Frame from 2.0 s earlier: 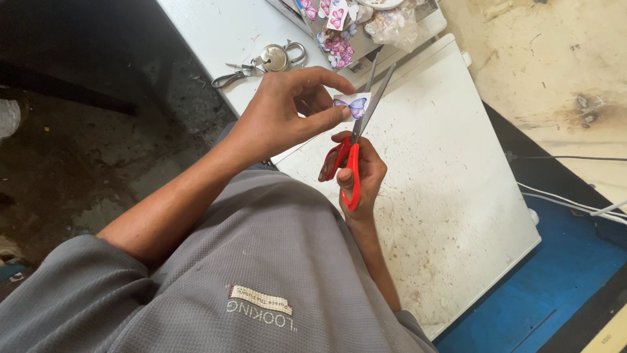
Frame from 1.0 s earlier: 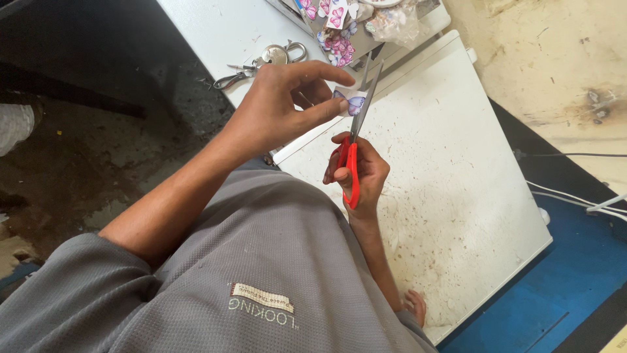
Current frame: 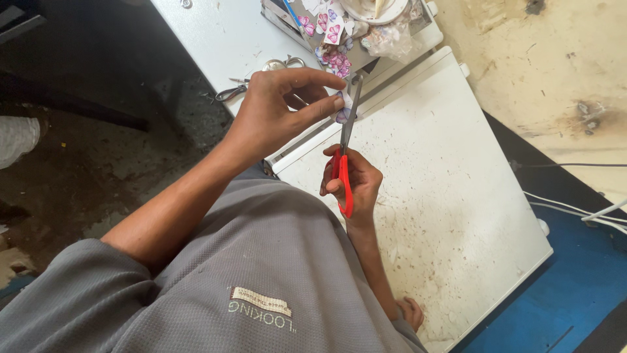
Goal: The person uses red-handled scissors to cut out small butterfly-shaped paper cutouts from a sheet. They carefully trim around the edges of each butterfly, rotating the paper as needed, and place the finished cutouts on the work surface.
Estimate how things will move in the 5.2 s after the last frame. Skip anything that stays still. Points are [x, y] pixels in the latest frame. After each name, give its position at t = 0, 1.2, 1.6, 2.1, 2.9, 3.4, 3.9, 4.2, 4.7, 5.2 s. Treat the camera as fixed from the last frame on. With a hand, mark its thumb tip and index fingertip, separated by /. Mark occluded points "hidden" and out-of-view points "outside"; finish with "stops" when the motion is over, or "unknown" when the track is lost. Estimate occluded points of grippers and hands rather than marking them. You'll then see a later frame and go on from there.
purple butterfly paper cutout: [342, 107] [347, 117] [346, 118] [345, 119] [346, 123] [341, 122] stops
left hand: [338, 103]/[342, 83] [342, 119]/[334, 101] [341, 122]/[330, 104] [339, 122]/[330, 109] [341, 129]/[329, 115] [335, 124]/[325, 112] [334, 127]/[332, 114] stops
right hand: [330, 185]/[327, 152] [347, 189]/[332, 150] [344, 183]/[330, 149] [341, 181]/[328, 146] [341, 181]/[330, 147] [338, 181]/[328, 150] [340, 184]/[328, 151] [337, 181]/[328, 148] [334, 178]/[328, 147] [332, 177]/[326, 146]

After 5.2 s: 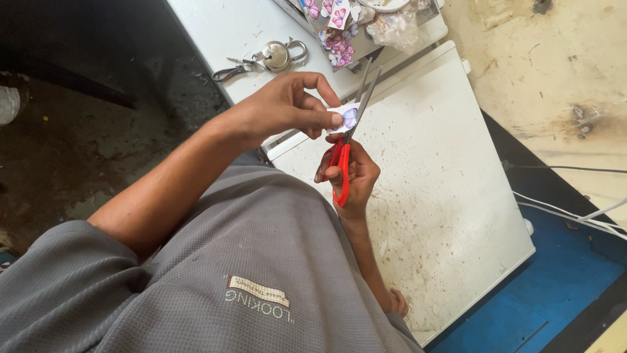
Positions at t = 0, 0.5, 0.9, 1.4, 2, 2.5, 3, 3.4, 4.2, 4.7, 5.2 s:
purple butterfly paper cutout: [344, 118] [339, 113] [341, 115] [341, 116] [336, 104] [349, 91] [347, 89] [346, 89] [353, 96] stops
left hand: [338, 122]/[335, 109] [332, 114]/[331, 101] [334, 116]/[332, 103] [334, 117]/[333, 103] [333, 102]/[333, 82] [348, 107]/[347, 77] [345, 102]/[344, 73] [339, 98]/[339, 66] [343, 100]/[344, 76] stops

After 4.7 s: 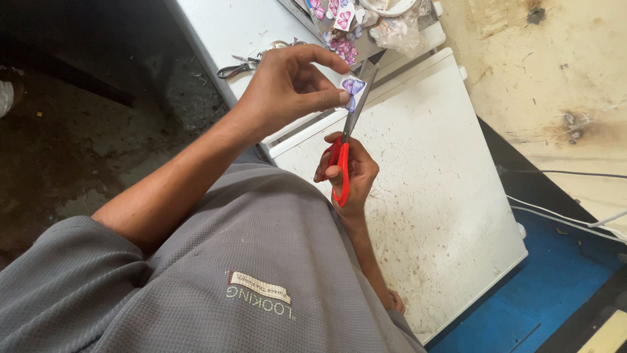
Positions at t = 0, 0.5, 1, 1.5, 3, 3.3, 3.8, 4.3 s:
purple butterfly paper cutout: [353, 93] [353, 91] [352, 92] [351, 92] [343, 108] stops
left hand: [343, 97]/[345, 70] [344, 96]/[347, 69] [343, 92]/[349, 67] [342, 91]/[350, 68] [343, 104]/[341, 89] [343, 108]/[339, 91] [339, 108]/[334, 93] [338, 107]/[333, 91]

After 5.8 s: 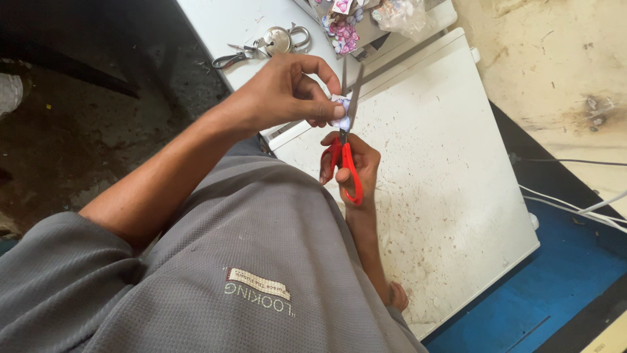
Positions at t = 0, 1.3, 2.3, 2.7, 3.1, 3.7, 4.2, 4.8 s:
right hand: [344, 176]/[324, 143] [332, 163]/[326, 132] [330, 164]/[327, 136] [326, 162]/[326, 138] [323, 163]/[325, 139] [322, 165]/[324, 139] [323, 166]/[325, 141] [328, 165]/[326, 141]

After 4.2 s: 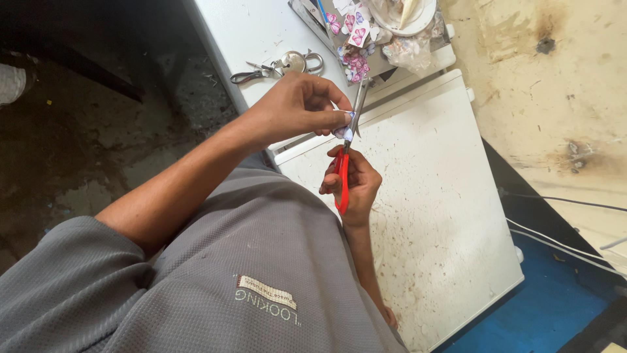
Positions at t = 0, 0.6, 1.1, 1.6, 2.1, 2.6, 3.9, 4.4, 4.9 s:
purple butterfly paper cutout: [346, 126] [351, 127] [355, 127] [355, 126] [350, 120] [347, 121] [347, 102] stops
left hand: [347, 119]/[347, 115] [353, 122]/[352, 120] [355, 123]/[354, 119] [356, 122]/[356, 118] [351, 115]/[353, 108] [349, 117]/[351, 108] [351, 104]/[354, 91] [353, 105]/[357, 91] [356, 107]/[356, 95]

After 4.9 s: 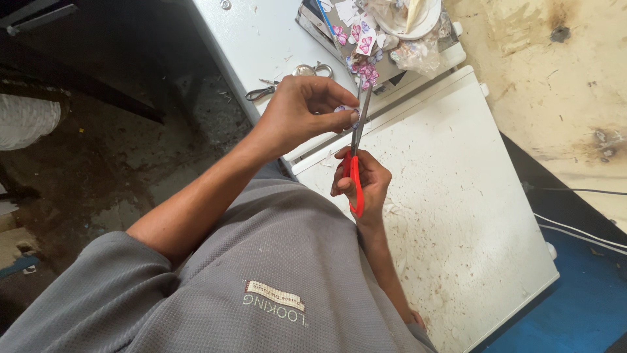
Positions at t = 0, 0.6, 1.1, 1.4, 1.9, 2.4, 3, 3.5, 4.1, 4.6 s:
purple butterfly paper cutout: [348, 115] [359, 121] [359, 121] [357, 120] [360, 115] [353, 113] [360, 121] [357, 124] [342, 121] [347, 120]
left hand: [353, 118]/[352, 106] [358, 121]/[357, 114] [357, 123]/[356, 114] [357, 121]/[357, 109] [357, 115]/[356, 98] [354, 117]/[354, 100] [359, 126]/[357, 109] [356, 125]/[346, 117] [344, 122]/[335, 115] [345, 118]/[333, 116]
right hand: [342, 183]/[337, 156] [348, 186]/[338, 156] [344, 184]/[338, 156] [342, 183]/[338, 154] [347, 182]/[339, 155] [344, 183]/[338, 156] [356, 183]/[338, 156] [354, 181]/[337, 155] [347, 176]/[334, 156] [345, 171]/[337, 149]

